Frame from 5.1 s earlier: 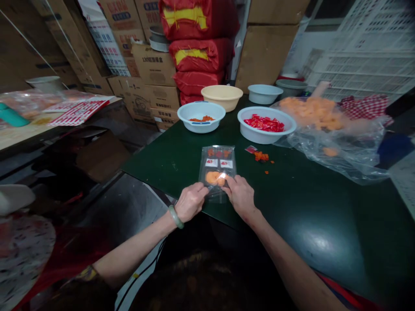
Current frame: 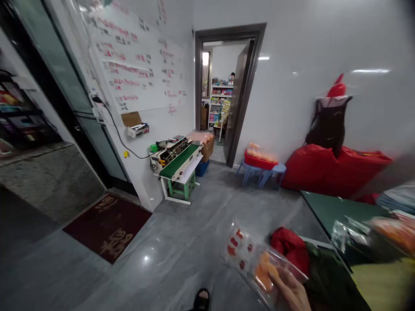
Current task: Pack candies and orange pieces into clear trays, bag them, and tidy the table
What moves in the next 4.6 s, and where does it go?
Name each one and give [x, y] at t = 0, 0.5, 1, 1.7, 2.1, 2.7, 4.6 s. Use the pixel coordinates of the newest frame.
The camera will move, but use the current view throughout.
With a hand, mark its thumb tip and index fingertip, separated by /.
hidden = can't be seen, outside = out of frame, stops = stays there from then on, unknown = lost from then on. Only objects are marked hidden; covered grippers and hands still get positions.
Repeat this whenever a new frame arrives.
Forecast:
clear bagged tray of orange pieces and candies: hidden [249, 163] [241, 143] [233, 138] [223, 135] [214, 131] [207, 136]

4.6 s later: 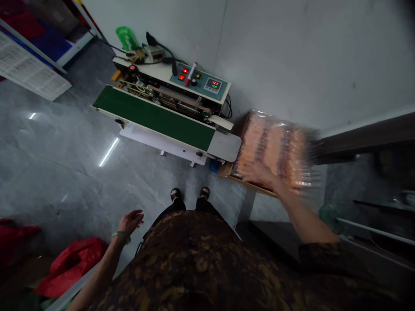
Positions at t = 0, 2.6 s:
clear bagged tray of orange pieces and candies: [254, 168] [232, 199]
left hand: [145, 216]/[143, 213] [194, 177]/[187, 168]
right hand: [244, 174]/[245, 168] [278, 236]/[260, 233]

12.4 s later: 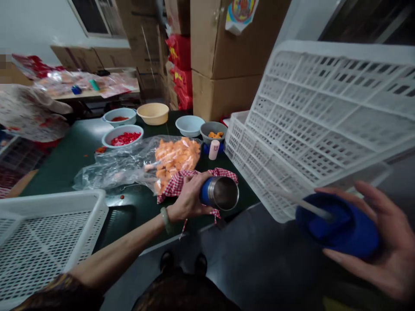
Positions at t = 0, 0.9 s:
blue steel tumbler: [218, 193] [277, 234]
blue lid with straw: [337, 225] [312, 236]
left hand: [215, 209]/[214, 177] [278, 251]/[285, 222]
right hand: [317, 231]/[346, 185] [302, 258]/[307, 213]

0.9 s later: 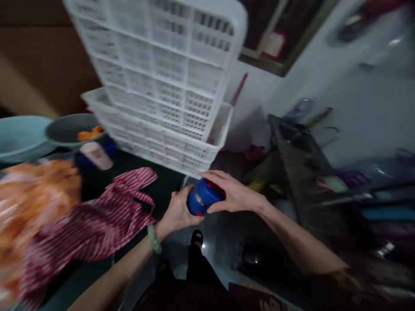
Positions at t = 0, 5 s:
large plastic bag of orange pieces: [32, 207] [5, 231]
right hand: [210, 214]/[201, 175] outside

